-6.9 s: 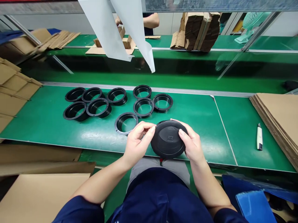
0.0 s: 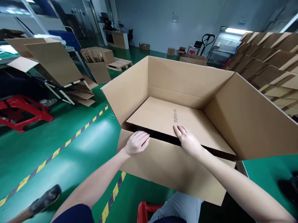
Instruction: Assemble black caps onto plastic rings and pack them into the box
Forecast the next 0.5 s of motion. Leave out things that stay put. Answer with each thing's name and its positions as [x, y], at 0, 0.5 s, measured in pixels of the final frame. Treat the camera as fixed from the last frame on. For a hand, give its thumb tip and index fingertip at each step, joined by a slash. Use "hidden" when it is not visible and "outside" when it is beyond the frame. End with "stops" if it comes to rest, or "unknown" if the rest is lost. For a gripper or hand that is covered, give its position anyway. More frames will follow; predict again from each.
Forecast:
flat printed cardboard sheet: [179, 123] [172, 121]
left hand: [147, 139]/[151, 137] [148, 128]/[147, 122]
right hand: [181, 135]/[174, 127] [181, 139]/[184, 128]

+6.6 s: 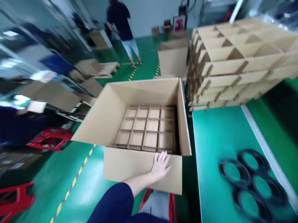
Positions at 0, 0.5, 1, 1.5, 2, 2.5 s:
left hand: [170, 165]/[169, 154] [166, 157]/[166, 149] [172, 158]/[171, 148] [175, 172]/[172, 156] [258, 220]/[263, 204] outside/[282, 211]

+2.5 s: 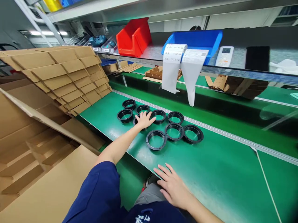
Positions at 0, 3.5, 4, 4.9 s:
bunch of black plastic rings: hidden [279, 183] [219, 148] hidden
left hand: [155, 118]/[152, 113] outside [192, 173]/[194, 176] unknown
right hand: [161, 193]/[157, 188] [275, 190]/[278, 180] [212, 154]/[218, 142] unknown

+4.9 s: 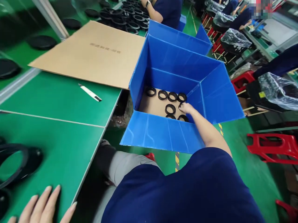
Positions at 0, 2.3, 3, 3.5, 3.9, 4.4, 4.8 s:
bunch of black plastic rings: [176, 113] hidden [51, 106] stops

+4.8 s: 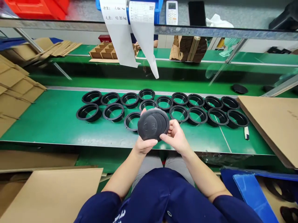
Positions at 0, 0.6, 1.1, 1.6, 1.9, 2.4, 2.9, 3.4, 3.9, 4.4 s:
black round louvered cap: [153, 125] [165, 133] [168, 137] [168, 137] [168, 138] [169, 139] [166, 134] [185, 133] [188, 126] [169, 130]
black plastic ring: [179, 114] [179, 114] [179, 114] [179, 114] [179, 114] [179, 114] [179, 114] [179, 114] [175, 119] hidden
left hand: [156, 140]/[149, 113] [163, 141]/[165, 123] [157, 124]/[171, 128] [158, 125]/[172, 129] [159, 126]/[173, 131] [159, 126]/[173, 131] [158, 124]/[170, 127] [179, 117]/[189, 126] [174, 119]/[167, 117] [155, 127]/[154, 125]
right hand: [158, 135]/[166, 129] [177, 131]/[178, 124] [180, 135]/[171, 131] [186, 132]/[174, 131] [186, 133]/[174, 131] [185, 133]/[175, 132] [169, 148]/[167, 134] [182, 144]/[188, 123] [182, 136]/[190, 118] [164, 142]/[168, 121]

